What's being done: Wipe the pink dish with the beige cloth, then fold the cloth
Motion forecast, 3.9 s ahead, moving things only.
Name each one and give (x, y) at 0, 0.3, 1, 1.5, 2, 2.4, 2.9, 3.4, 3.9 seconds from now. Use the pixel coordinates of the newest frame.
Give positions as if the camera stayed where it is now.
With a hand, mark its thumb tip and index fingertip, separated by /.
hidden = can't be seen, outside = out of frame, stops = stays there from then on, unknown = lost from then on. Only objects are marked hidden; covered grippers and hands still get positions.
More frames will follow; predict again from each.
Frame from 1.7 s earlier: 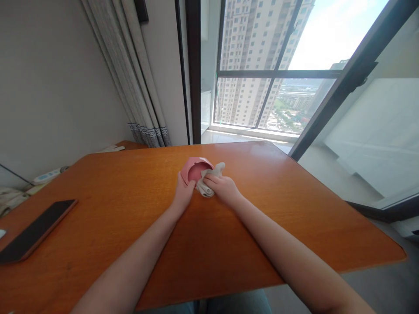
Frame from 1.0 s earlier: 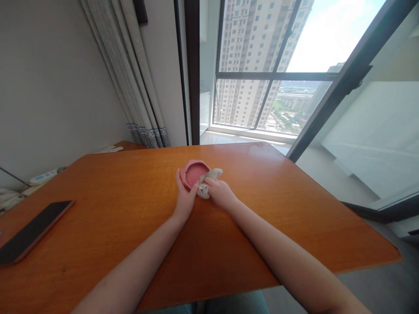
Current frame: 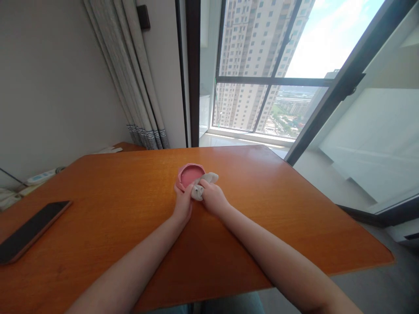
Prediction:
beige cloth: (202, 186) (206, 185) (200, 188) (199, 188) (200, 187) (198, 188) (199, 186) (207, 176) (202, 188)
left hand: (192, 182)/(184, 179) (190, 183)/(185, 175) (187, 183)/(177, 171) (186, 183)/(175, 171) (188, 186)/(184, 181) (188, 183)/(181, 173) (185, 181)/(179, 173) (189, 182)/(184, 175) (187, 178)/(183, 176)
right hand: (200, 191)/(199, 192) (205, 190)/(201, 190) (199, 192)/(194, 190) (199, 190)/(194, 187) (200, 191)/(196, 189) (200, 191)/(194, 187) (201, 191)/(194, 185) (204, 187)/(198, 171) (198, 192)/(195, 189)

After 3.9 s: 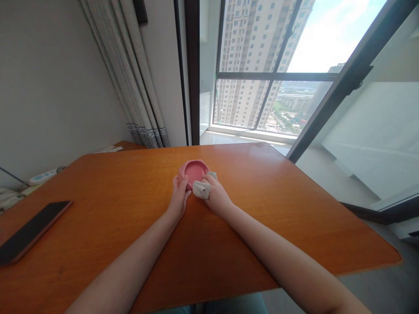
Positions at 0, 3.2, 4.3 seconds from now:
beige cloth: (204, 187) (198, 200) (192, 199)
right hand: (199, 191)/(196, 188) (196, 197)/(194, 198) (189, 203)/(182, 187)

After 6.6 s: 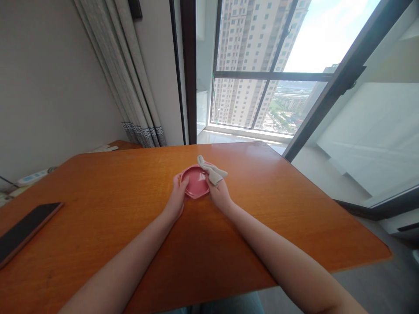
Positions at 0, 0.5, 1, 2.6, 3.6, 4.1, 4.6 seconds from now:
pink dish: (196, 181) (191, 178) (185, 181) hidden (195, 183) (192, 183) (190, 184)
beige cloth: (213, 173) (208, 177) (203, 180) (208, 178) (214, 177) (210, 179) (208, 180)
left hand: (188, 178)/(187, 174) (186, 179)/(181, 175) (180, 179)/(180, 175) unknown
right hand: (206, 175)/(203, 163) (200, 177)/(203, 165) (195, 182)/(196, 169) (200, 178)/(199, 168) (205, 176)/(202, 166) (202, 179)/(203, 167) unknown

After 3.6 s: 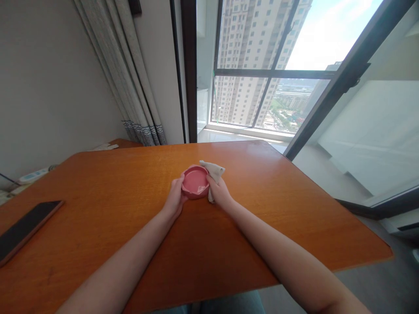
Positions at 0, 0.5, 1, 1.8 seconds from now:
pink dish: (195, 181) (192, 181) (191, 183) (184, 180)
beige cloth: (214, 175) (210, 178) (209, 178) (207, 180)

